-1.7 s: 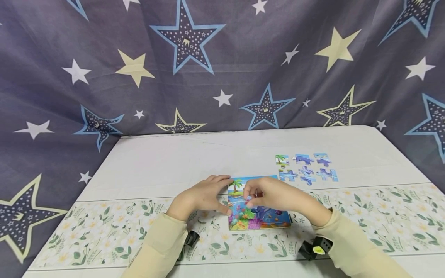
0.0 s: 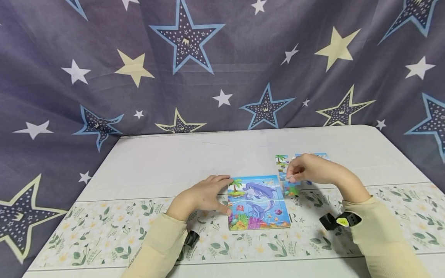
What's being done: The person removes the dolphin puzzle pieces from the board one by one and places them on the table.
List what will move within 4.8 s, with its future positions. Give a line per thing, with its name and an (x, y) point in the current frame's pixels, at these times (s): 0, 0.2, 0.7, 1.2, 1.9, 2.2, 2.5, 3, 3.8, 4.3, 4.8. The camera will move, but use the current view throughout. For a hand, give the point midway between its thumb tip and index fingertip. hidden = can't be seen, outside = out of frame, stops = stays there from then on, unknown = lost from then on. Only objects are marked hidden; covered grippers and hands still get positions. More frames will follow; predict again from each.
right hand: (284, 181) (285, 181) (282, 181) (280, 183) (274, 180) (268, 182) (263, 187) (256, 196) (249, 209) (249, 214) (249, 215)

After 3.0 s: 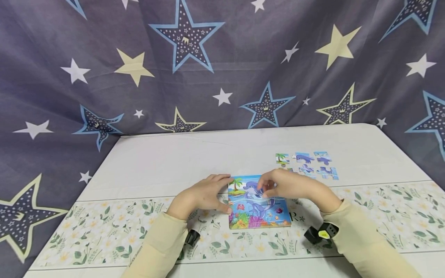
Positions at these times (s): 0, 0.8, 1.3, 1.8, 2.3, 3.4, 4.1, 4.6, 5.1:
puzzle piece with pink coral: (259, 218) (259, 218) (257, 217) (256, 216) (256, 215) (257, 215) (267, 201) (282, 190) (292, 185)
right hand: (256, 195) (249, 208) (249, 213) (250, 213) (251, 213) (249, 211) (259, 194) (273, 184) (281, 180)

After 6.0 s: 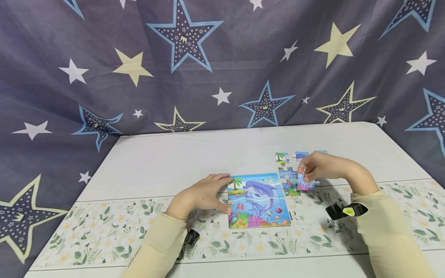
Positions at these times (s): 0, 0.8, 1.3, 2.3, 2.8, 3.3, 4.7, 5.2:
right hand: (296, 178) (300, 182) (301, 183) (284, 184) (270, 195) (265, 207) (268, 210) (265, 203)

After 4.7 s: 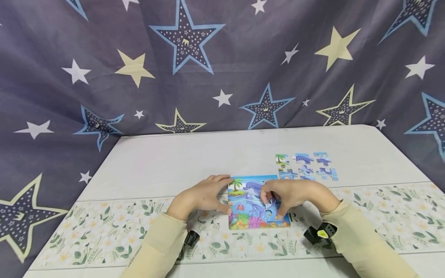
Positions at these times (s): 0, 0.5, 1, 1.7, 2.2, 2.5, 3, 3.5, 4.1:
blue puzzle piece with small fish: (277, 215) (274, 212) (273, 211) (283, 204) (300, 200) (308, 196) (319, 189) (328, 188) (334, 190)
right hand: (268, 211) (265, 205) (266, 201) (277, 194) (293, 190) (299, 185) (308, 177) (317, 175) (323, 179)

